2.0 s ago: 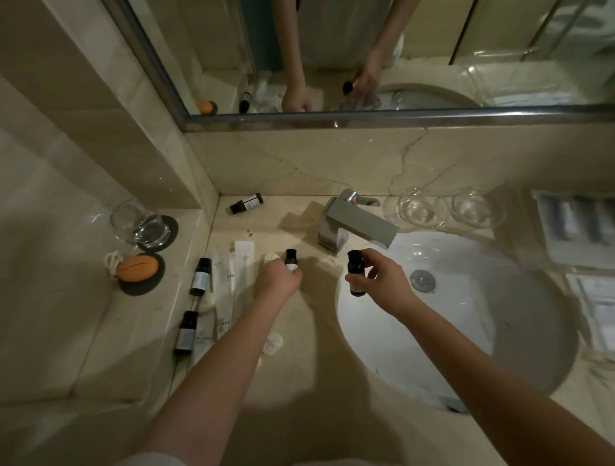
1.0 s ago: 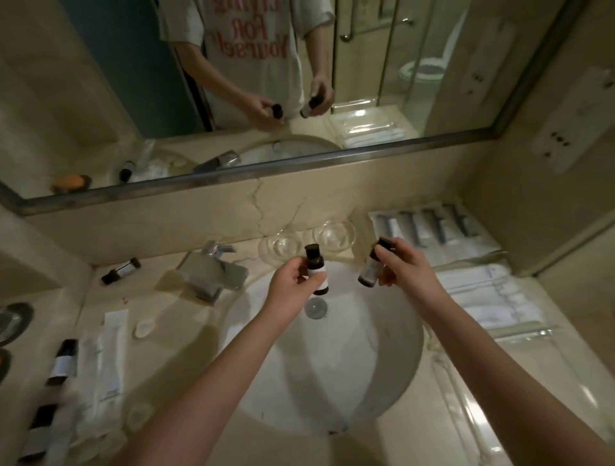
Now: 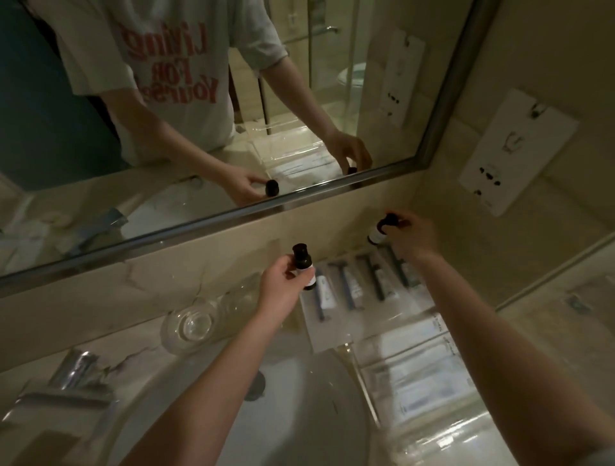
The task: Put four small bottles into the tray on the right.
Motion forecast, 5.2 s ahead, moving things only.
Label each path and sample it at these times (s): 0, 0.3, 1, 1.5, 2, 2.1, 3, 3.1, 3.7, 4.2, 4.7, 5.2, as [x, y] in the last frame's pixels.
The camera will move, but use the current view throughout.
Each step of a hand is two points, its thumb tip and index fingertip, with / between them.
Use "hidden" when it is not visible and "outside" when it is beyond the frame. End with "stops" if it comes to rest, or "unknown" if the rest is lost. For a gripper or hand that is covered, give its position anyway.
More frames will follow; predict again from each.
small dark bottle with white label: [305, 267] [311, 265] [336, 254] [361, 255] [363, 226] [362, 229] stops
left hand: [313, 269]/[307, 260] [319, 266]/[314, 257] [346, 263]/[340, 251] [354, 270]/[345, 255] [319, 268]/[312, 267] [318, 267]/[311, 269] [303, 265]/[292, 246] [289, 281]/[279, 258] outside outside outside outside
right hand: [384, 226]/[384, 211] [388, 224]/[383, 210] [377, 232]/[384, 213] [366, 249]/[366, 237] [361, 221]/[360, 210] [360, 224]/[359, 213] [346, 242]/[348, 221] [331, 264]/[334, 241] outside outside outside outside

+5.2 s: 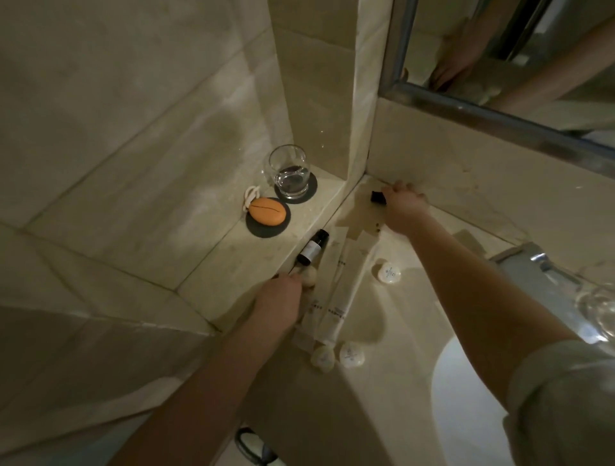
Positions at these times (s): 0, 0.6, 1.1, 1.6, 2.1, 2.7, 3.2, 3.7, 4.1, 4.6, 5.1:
small dark bottle with white label: [384, 199] [380, 223] [473, 294] outside outside outside outside outside outside outside outside
small dark bottle with white label: hidden [298, 290] [368, 296] outside outside outside outside outside outside outside outside
left hand: [289, 287]/[294, 278] [299, 291]/[294, 284] [386, 275]/[381, 267] outside outside outside outside outside outside outside outside
right hand: [394, 206]/[389, 191] [379, 232]/[385, 222] [475, 291]/[464, 287] outside outside outside outside outside outside outside outside

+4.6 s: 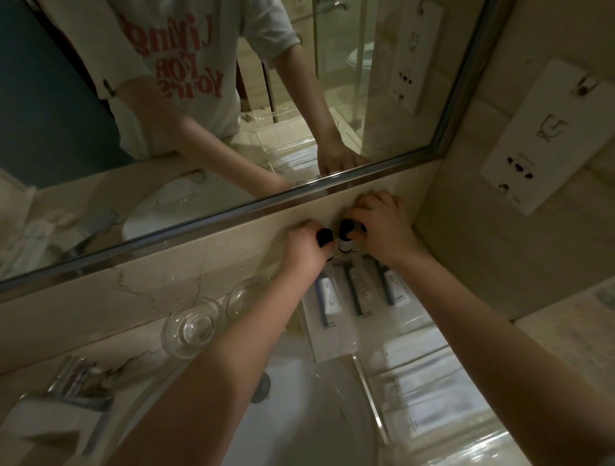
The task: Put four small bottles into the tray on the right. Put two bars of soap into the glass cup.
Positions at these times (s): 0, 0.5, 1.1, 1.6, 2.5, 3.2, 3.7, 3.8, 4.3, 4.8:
small dark bottle with white label: outside outside outside outside outside outside outside [58, 461] [252, 354] [287, 250]
small round wrapped white soap: outside outside outside outside outside outside outside [126, 461] [341, 377] [361, 308]
left hand: [333, 241]/[323, 236] [315, 247]/[301, 227] [121, 455]/[122, 409] outside outside outside outside outside/[69, 463] [264, 344]/[261, 353] [296, 245]/[289, 249]
right hand: [351, 231]/[346, 216] [352, 242]/[350, 220] [190, 440]/[189, 399] outside outside outside outside [127, 446]/[118, 445] [324, 365]/[325, 358] [350, 302]/[347, 296]

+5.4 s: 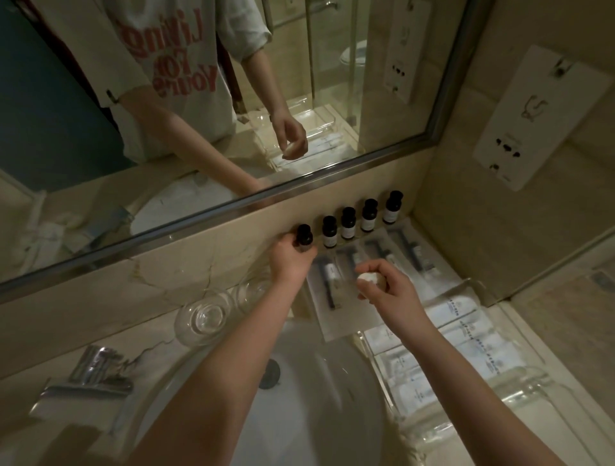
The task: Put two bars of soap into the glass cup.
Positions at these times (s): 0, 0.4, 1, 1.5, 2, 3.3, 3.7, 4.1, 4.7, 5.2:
small round wrapped white soap: [371, 281] [373, 281] [311, 288] [264, 285] hidden [270, 286] stops
left hand: [316, 246]/[305, 241] [313, 247]/[305, 245] [261, 299]/[256, 288] [230, 318]/[224, 305] [249, 312]/[235, 289] outside outside outside outside outside
right hand: [357, 280]/[354, 273] [361, 280]/[357, 273] [305, 294]/[305, 280] [263, 285]/[262, 277] [262, 295]/[265, 277] outside outside outside outside outside

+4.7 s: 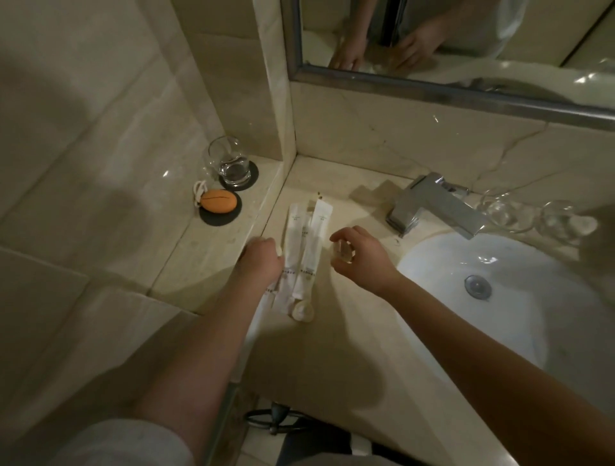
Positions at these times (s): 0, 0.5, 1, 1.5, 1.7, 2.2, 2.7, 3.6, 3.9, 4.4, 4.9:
small round wrapped white soap: [344, 250] [379, 248] [532, 251] [602, 245] [588, 243] [561, 220] stops
small round wrapped white soap: [275, 250] [299, 241] [452, 225] [526, 209] [524, 213] [513, 206] [517, 209] [513, 211] [519, 215] stops
left hand: [282, 255]/[271, 253] [309, 247]/[297, 228] [469, 239]/[459, 209] [544, 222]/[531, 203] [541, 222]/[529, 206] [525, 213]/[516, 196] [530, 215]/[521, 197] [519, 218]/[518, 202] [522, 224]/[522, 210] [526, 219]/[524, 201] [506, 208]/[500, 191]
right hand: [334, 260]/[332, 239] [364, 255]/[362, 242] [507, 264]/[512, 237] [579, 245]/[596, 240] [572, 245]/[579, 235] [543, 224]/[561, 222] [561, 228]/[549, 209] [558, 222]/[551, 205] [563, 222]/[551, 206] [565, 222]/[563, 202] [533, 233]/[533, 211]

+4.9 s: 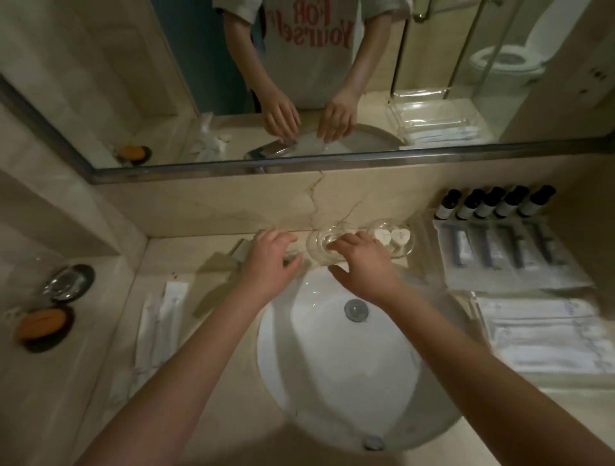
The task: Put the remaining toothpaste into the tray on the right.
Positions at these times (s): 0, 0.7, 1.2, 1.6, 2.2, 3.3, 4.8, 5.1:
small round wrapped white soap: hidden [148, 418] [142, 419] [158, 364] [179, 334] [337, 237] [349, 237] [347, 237]
long white toiletry packet: [102, 435] [102, 435] [95, 448] [94, 443] [94, 431] [281, 257] [290, 255] [292, 256]
left hand: [299, 254]/[295, 238] [113, 409]/[102, 394] [106, 420]/[97, 406] [109, 414]/[97, 408] [94, 401]/[92, 397] [288, 235]/[285, 231] [295, 234]/[293, 231] [298, 234]/[295, 231]
right hand: [330, 268]/[328, 247] [178, 386]/[176, 363] [142, 428]/[143, 406] [156, 376]/[155, 358] [169, 339]/[172, 325] [326, 247]/[332, 230] [348, 247]/[350, 226] [348, 245]/[351, 233]

